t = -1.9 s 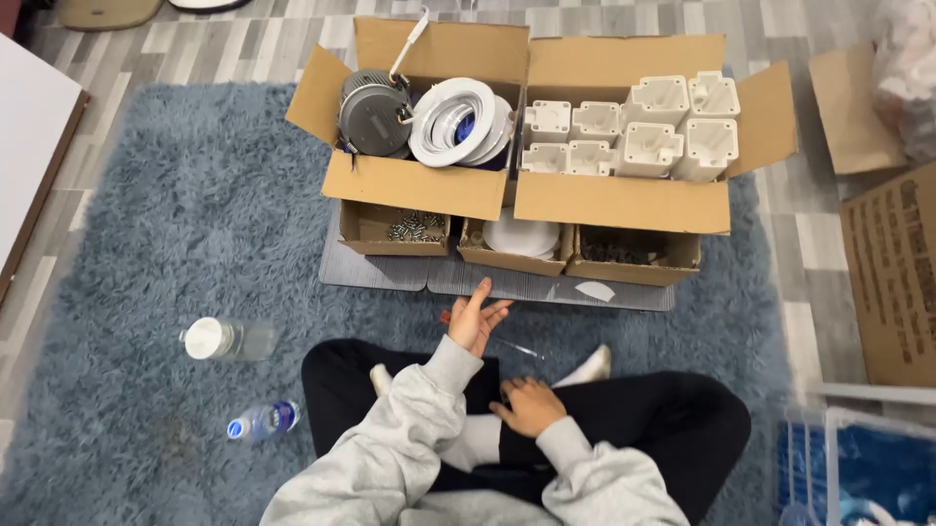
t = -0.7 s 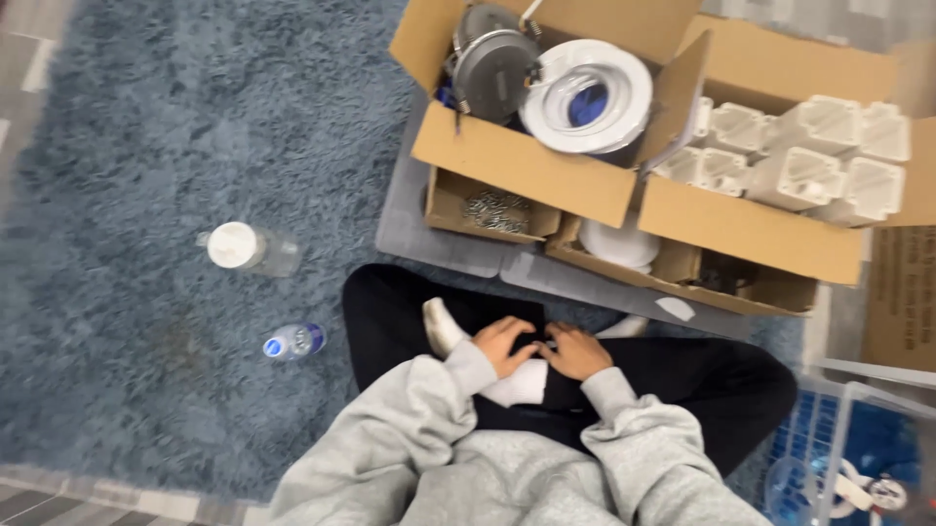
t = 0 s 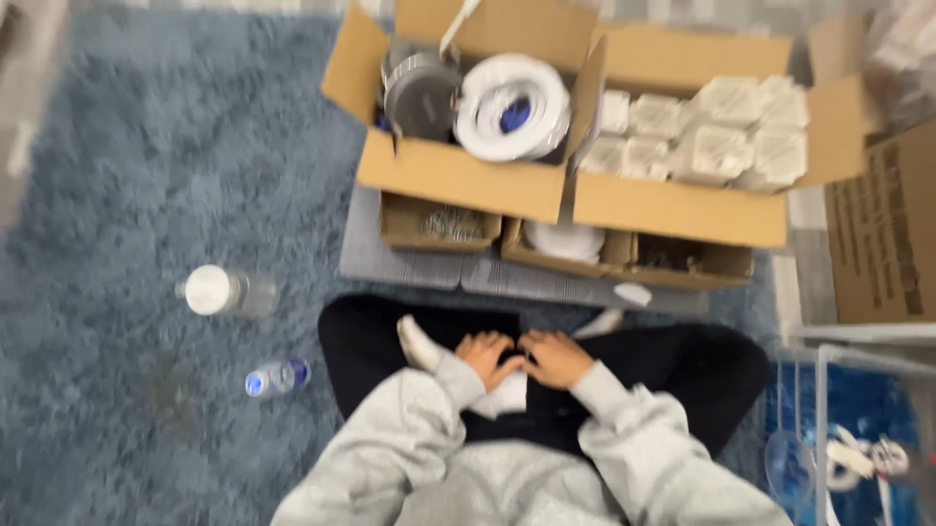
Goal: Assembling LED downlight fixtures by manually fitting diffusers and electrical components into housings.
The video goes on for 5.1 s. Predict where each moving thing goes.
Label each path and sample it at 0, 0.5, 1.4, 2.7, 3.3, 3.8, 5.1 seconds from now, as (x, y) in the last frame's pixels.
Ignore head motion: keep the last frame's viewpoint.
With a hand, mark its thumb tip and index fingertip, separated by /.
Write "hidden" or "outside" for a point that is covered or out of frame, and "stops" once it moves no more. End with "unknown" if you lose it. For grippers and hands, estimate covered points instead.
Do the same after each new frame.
white plastic trim ring: (510, 108) (510, 108) (510, 108) (510, 139) (566, 219) stops
frosted diffuser disc: (565, 241) (565, 241) (557, 240) (642, 266) (660, 248) (606, 252) (585, 222)
left hand: (522, 360)/(511, 346) (523, 357)/(510, 347) (526, 361)/(516, 355) (467, 172)/(436, 119) (539, 272)/(524, 202) (544, 274)/(544, 226) (574, 256)/(569, 203)
right hand: (518, 360)/(520, 347) (548, 242)/(554, 258) (579, 258)/(552, 241) (659, 281)/(672, 259) (662, 293)/(698, 246) (610, 294)/(636, 247) (612, 282)/(618, 257)

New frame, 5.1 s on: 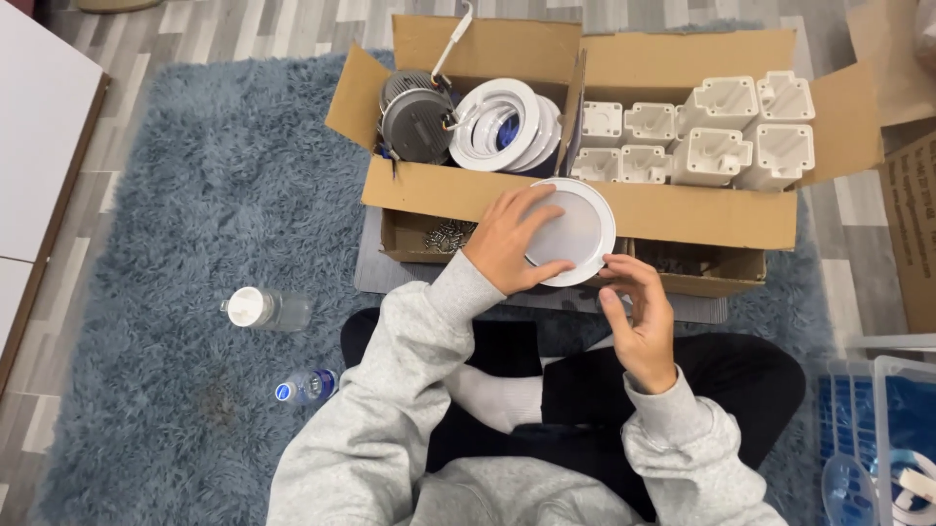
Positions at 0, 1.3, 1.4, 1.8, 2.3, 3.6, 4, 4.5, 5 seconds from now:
gray LED housing with white cable: hidden (412, 111) (412, 120) (555, 274) (579, 303) (566, 226) (568, 226) (565, 225) (579, 224)
left hand: (571, 265)/(562, 213) (412, 116)/(403, 72) (411, 133)/(397, 80) (524, 295)/(520, 272) (542, 337)/(517, 263) (548, 229)/(539, 204) (546, 231)/(544, 199) (554, 238)/(538, 174) (570, 273)/(598, 195)
right hand: (606, 289)/(612, 265) (628, 297)/(634, 274) (628, 296)/(632, 278) (608, 335)/(623, 271) (621, 320)/(619, 277) (581, 244)/(589, 209) stops

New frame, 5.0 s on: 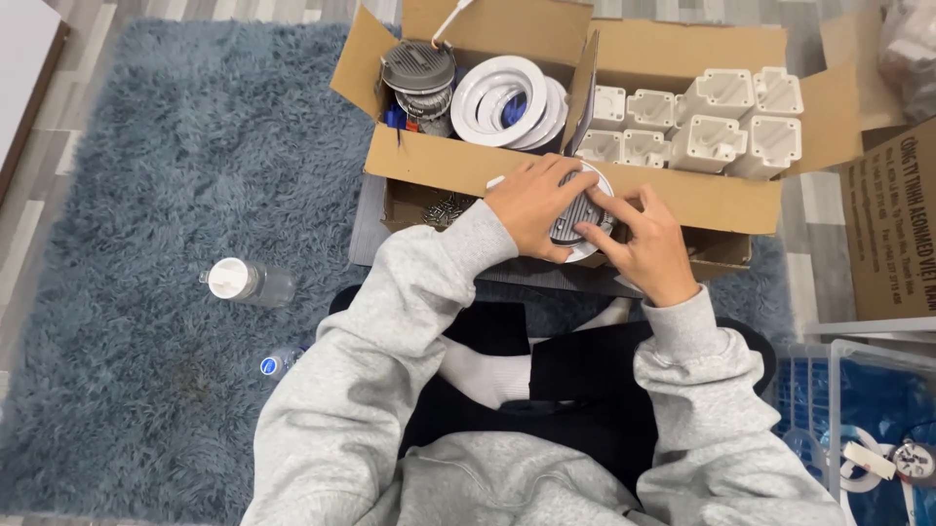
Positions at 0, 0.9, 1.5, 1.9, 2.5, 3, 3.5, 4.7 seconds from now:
white plastic trim ring: (575, 210) (646, 292) (606, 315) (578, 316) (580, 324) (575, 323) (561, 321) (586, 345)
gray LED housing with white cable: (575, 207) (608, 291) (584, 317) (560, 319) (563, 331) (558, 328) (545, 328) hidden
left hand: (566, 254)/(597, 179) (624, 349)/(641, 249) (598, 370)/(598, 277) (577, 365)/(565, 273) (575, 382)/(566, 289) (572, 380)/(562, 290) (562, 373)/(549, 283) (554, 323)/(576, 308)
right hand: (581, 226)/(591, 192) (625, 375)/(680, 226) (603, 345)/(615, 246) (572, 398)/(588, 257) (578, 386)/(573, 277) (576, 391)/(580, 285) (546, 380)/(559, 272) (615, 340)/(601, 322)

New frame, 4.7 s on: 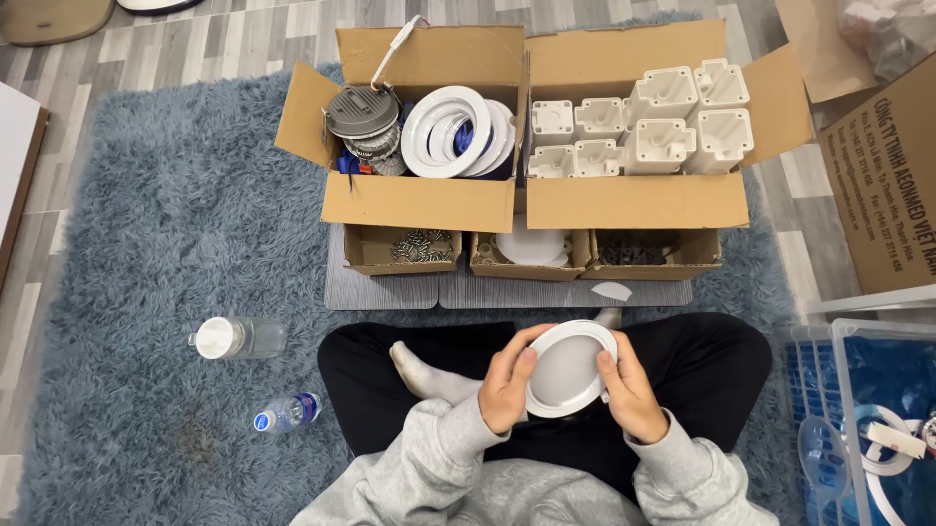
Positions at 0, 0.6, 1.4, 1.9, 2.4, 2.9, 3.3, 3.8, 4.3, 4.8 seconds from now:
white plastic trim ring: (567, 368) (582, 375) outside (921, 384) (932, 385) (915, 378) stops
frosted diffuser disc: (566, 370) (580, 375) outside (921, 383) (932, 385) (917, 378) stops
left hand: (532, 349)/(556, 328) (548, 347)/(565, 339) (576, 392)/(572, 363) (577, 396)/(568, 364) (548, 388)/(554, 377) (315, 273)/(328, 268) (294, 191)/(301, 190) (316, 117)/(318, 117) (406, 72)/(406, 81) (473, 160)/(461, 127)
right hand: (604, 354)/(590, 335) (625, 372)/(609, 351) outside (928, 398)/(896, 398) outside (691, 307)/(717, 289) (674, 313)/(702, 296) (683, 307)/(712, 291) (684, 311)/(699, 296) (516, 284)/(519, 255)

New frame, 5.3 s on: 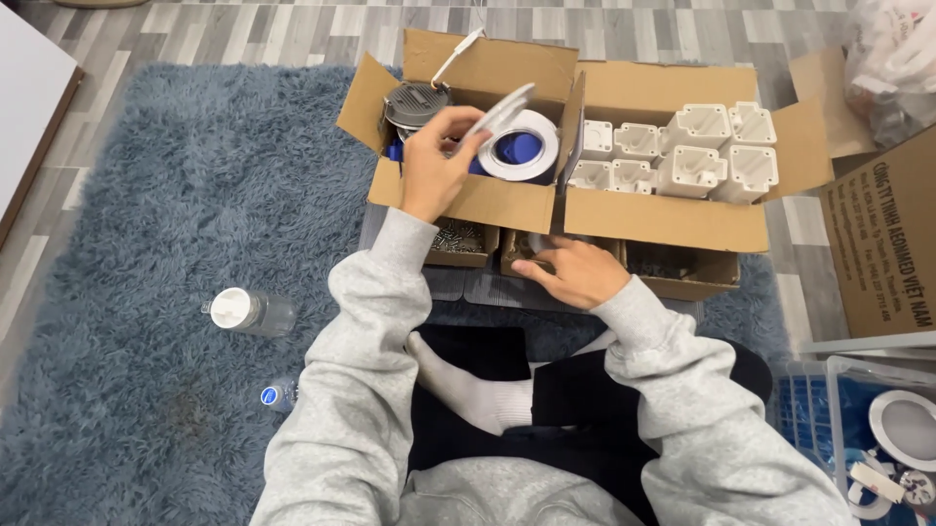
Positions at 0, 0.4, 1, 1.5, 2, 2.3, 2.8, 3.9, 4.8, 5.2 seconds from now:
white plastic trim ring: (496, 117) (532, 164) (549, 230) (547, 224) stops
frosted diffuser disc: (544, 244) (540, 246) (629, 280) (602, 273) (581, 290) (570, 261) (549, 226) stops
gray ribbed LED housing with white cable: (415, 104) (415, 104) (415, 104) (415, 104) (415, 104) (415, 104) (415, 104) (415, 104) (428, 99) (465, 167)
left hand: (493, 132)/(489, 114) (492, 162)/(489, 143) (524, 225)/(521, 207) (541, 247)/(517, 200) (576, 336)/(596, 275) (574, 304)/(581, 237) (561, 269)/(544, 200) (553, 243)/(532, 185) (457, 118)/(418, 83) (499, 198)/(463, 138)
right hand: (513, 261)/(534, 267) (555, 267)/(549, 251) (658, 296)/(670, 283) (614, 311)/(643, 264) (591, 329)/(616, 280) (611, 321)/(633, 276) (578, 366)/(571, 344) (526, 386)/(520, 379) stops

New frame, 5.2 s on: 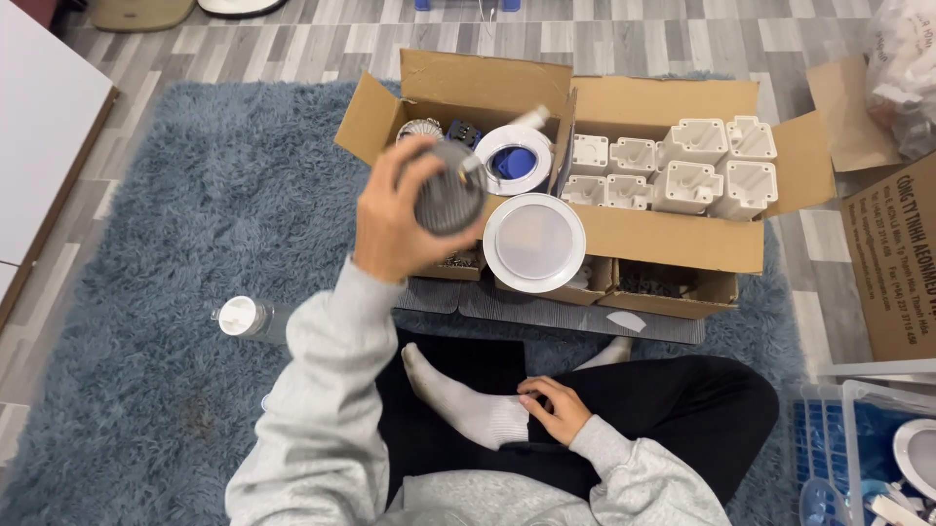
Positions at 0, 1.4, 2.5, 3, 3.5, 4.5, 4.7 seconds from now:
white plastic trim ring: (534, 243) (534, 243) (534, 243) (543, 239) (550, 247) (543, 380) (543, 382)
gray ribbed LED housing with white cable: (446, 187) (542, 236) (537, 237) (541, 236) (545, 249) (524, 380) (526, 382)
left hand: (483, 216)/(443, 159) (529, 239)/(528, 214) (520, 243)/(518, 223) (543, 289)/(562, 215) (547, 294)/(567, 232) (535, 427)/(534, 338) (537, 431)/(529, 339)
right hand: (523, 399)/(516, 393) (578, 239)/(590, 213) (556, 245)/(569, 215) (557, 244)/(569, 214) (556, 259)/(575, 230) (535, 430)/(546, 324) (539, 431)/(544, 330)

